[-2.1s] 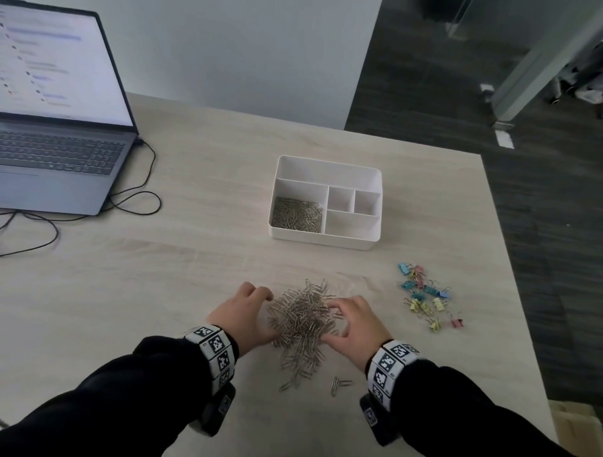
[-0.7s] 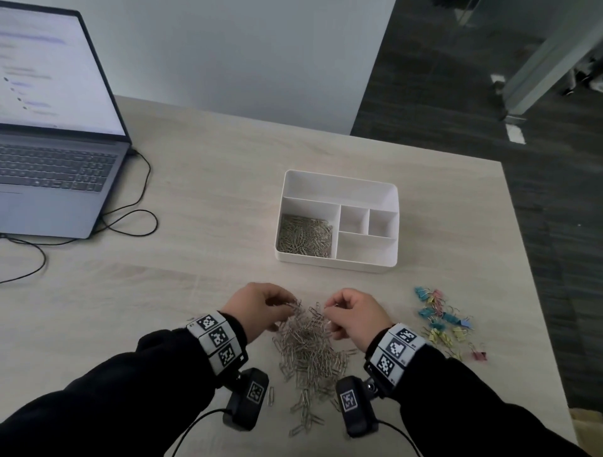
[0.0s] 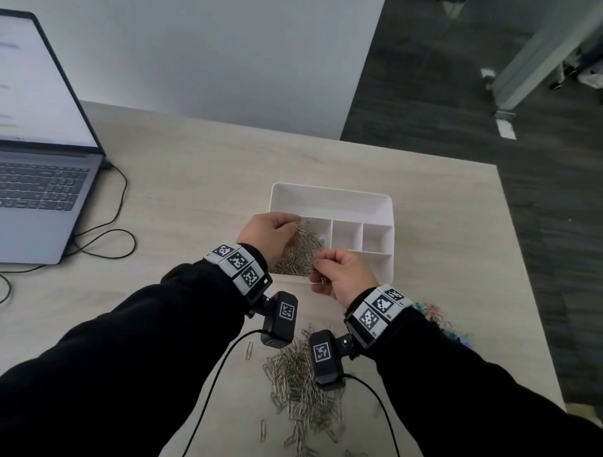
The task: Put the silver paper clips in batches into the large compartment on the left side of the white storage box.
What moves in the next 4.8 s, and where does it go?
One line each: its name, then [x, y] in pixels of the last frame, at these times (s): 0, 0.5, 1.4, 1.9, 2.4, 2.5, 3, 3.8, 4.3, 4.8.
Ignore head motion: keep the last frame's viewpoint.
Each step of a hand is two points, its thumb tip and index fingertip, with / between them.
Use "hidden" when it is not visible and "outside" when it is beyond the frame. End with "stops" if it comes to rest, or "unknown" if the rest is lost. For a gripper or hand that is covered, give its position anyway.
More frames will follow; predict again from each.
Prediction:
bunch of silver paper clips: [305, 249] [302, 250] [305, 385] [305, 385] [304, 386] [306, 388] [305, 381] [297, 376] [308, 374] [303, 361]
left hand: [293, 224]/[303, 219] [247, 257]/[261, 249] [244, 378]/[270, 353] [246, 448]/[224, 448] outside/[284, 430] [306, 444]/[286, 422] [316, 450]/[289, 443] [282, 411]/[265, 374] [298, 418]/[294, 337] [290, 365]/[296, 352]
right hand: [314, 263]/[313, 261] [303, 242]/[301, 238] [327, 403]/[321, 361] outside/[370, 446] [322, 434]/[333, 432] [333, 418]/[347, 422] [356, 406]/[357, 406] [317, 405]/[324, 395] [310, 406]/[319, 331] [315, 366]/[308, 357]

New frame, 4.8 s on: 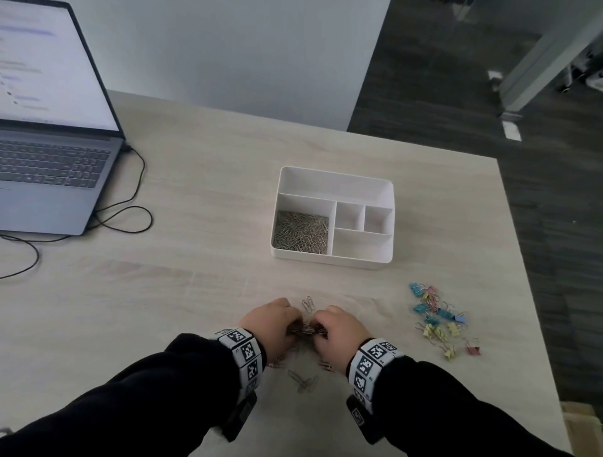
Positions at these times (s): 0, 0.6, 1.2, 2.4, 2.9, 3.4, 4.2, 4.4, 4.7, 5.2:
bunch of silver paper clips: [306, 331] [300, 276] [303, 221] [300, 345] [300, 345] [300, 345] [305, 346] [305, 346] [303, 334] [301, 319]
left hand: [294, 334]/[299, 324] [296, 285]/[299, 280] [299, 217]/[303, 219] [261, 328]/[265, 324] [253, 336]/[260, 299] [269, 369]/[250, 337] [296, 397]/[286, 313] [304, 372]/[299, 313] [298, 348]/[298, 322] [297, 326]/[296, 322]
right hand: [317, 336]/[311, 328] [314, 288]/[314, 285] [314, 224]/[310, 224] [299, 317]/[288, 285] [346, 326]/[346, 297] [328, 370]/[334, 326] [312, 377]/[327, 303] [301, 376]/[309, 313] [306, 347]/[306, 326] [306, 330]/[304, 325]

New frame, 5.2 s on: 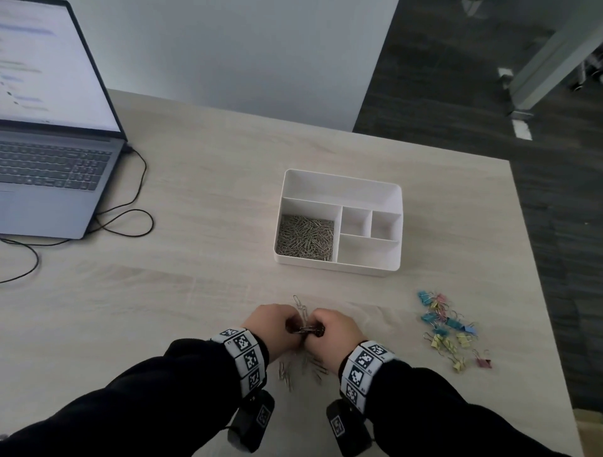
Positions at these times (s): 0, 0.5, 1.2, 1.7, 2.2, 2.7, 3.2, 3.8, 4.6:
bunch of silver paper clips: [305, 328] [308, 257] [311, 234] [310, 348] [310, 348] [310, 349] [304, 351] [306, 344] [312, 240]
left hand: [300, 335]/[299, 331] [309, 262]/[307, 259] [297, 225]/[306, 222] [261, 313]/[262, 286] [289, 394]/[288, 329] [293, 354]/[294, 344] [295, 371]/[299, 333] [298, 349]/[296, 346] [305, 234]/[306, 230]
right hand: [310, 339]/[308, 335] [310, 264]/[312, 262] [325, 232]/[314, 226] [306, 325]/[303, 292] [316, 379]/[317, 323] [314, 371]/[317, 331] [306, 374]/[300, 330] [307, 349]/[307, 343] [320, 247]/[321, 247]

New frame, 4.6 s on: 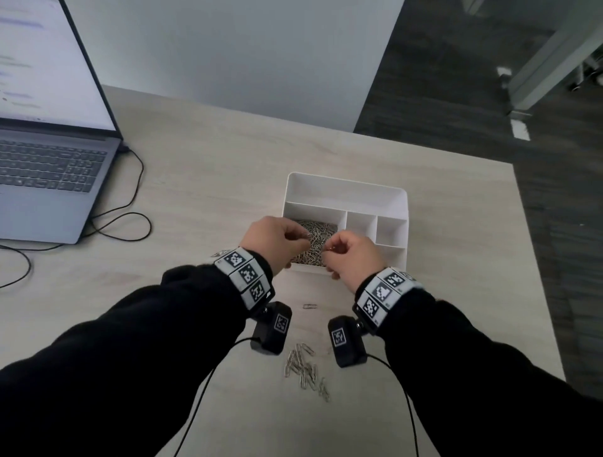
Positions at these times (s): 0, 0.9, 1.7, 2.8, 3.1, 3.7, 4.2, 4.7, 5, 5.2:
bunch of silver paper clips: [316, 247] [308, 374] [307, 370] [308, 358] [307, 355] [314, 249] [308, 362] [316, 357] [320, 359] [322, 365]
left hand: [309, 241]/[310, 237] [295, 338]/[313, 310] [296, 372]/[304, 346] [304, 358]/[297, 355] [297, 354]/[298, 351] [305, 241]/[306, 240] [296, 318]/[300, 311] [298, 364]/[319, 347] [297, 351]/[296, 346] [297, 346]/[288, 341]
right hand: [324, 254]/[326, 254] [342, 354]/[328, 337] [321, 379]/[324, 374] [314, 361]/[312, 354] [312, 360]/[311, 351] [323, 257]/[321, 254] [326, 328]/[326, 324] [316, 359]/[318, 352] [325, 358]/[325, 356] [329, 367]/[329, 364]

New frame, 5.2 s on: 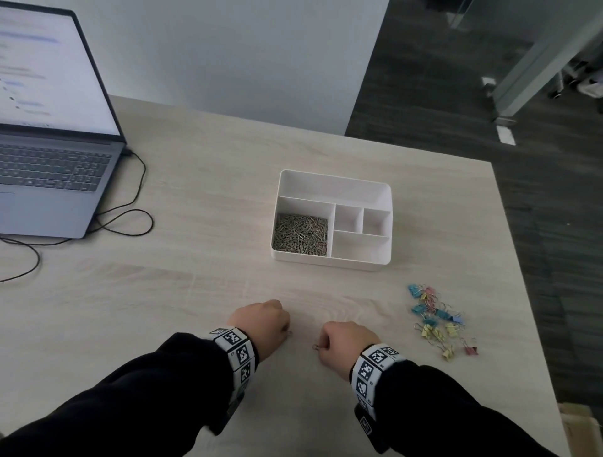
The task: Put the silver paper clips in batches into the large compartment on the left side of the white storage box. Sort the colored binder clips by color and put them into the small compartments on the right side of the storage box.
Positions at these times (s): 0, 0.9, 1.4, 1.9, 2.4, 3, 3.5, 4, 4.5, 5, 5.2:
bunch of silver paper clips: [315, 346] [298, 249] stops
bunch of colored binder clips: [437, 319] [437, 319] [437, 319] [437, 319] [437, 319] [448, 323] [439, 331] [430, 328] [367, 267] [361, 262] [373, 270]
white storage box: [333, 220] [332, 217] [334, 225] [331, 236] stops
left hand: [291, 330]/[283, 326] [272, 332]/[278, 325] [268, 337]/[271, 330] [302, 270]/[304, 267] [359, 274]/[364, 269] [436, 346]/[440, 282] [430, 331]/[431, 313] [413, 326]/[411, 314] [354, 269]/[352, 257] [352, 266]/[349, 260] [364, 279]/[366, 277]
right hand: [321, 348]/[322, 346] [333, 251]/[336, 245] [343, 277]/[335, 264] [349, 293]/[343, 275] [415, 330]/[415, 313] [443, 354]/[470, 308] [446, 346]/[443, 334] [446, 328]/[450, 325] [374, 271]/[376, 265] [364, 268]/[363, 258] [393, 270]/[391, 263]

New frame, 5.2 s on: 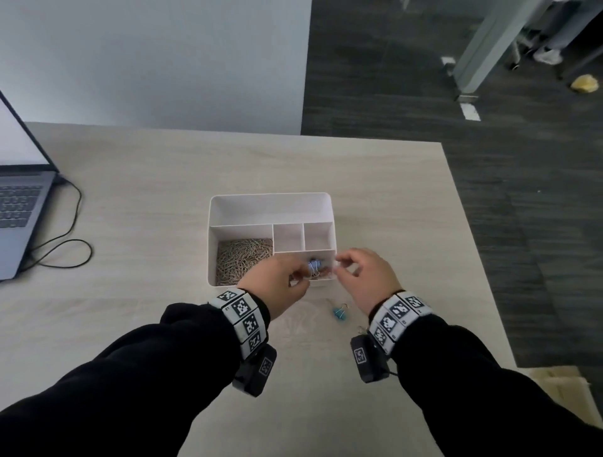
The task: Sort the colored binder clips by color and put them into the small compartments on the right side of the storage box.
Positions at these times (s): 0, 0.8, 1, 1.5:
bunch of colored binder clips: [316, 269] [377, 341] [366, 344] [316, 281]
left hand: [306, 280]/[310, 277] [372, 349]/[367, 331] [355, 340]/[356, 330] [304, 290]/[305, 280]
right hand: [337, 267]/[335, 259] [379, 349]/[375, 334] [370, 352]/[367, 340] [327, 288]/[326, 282]

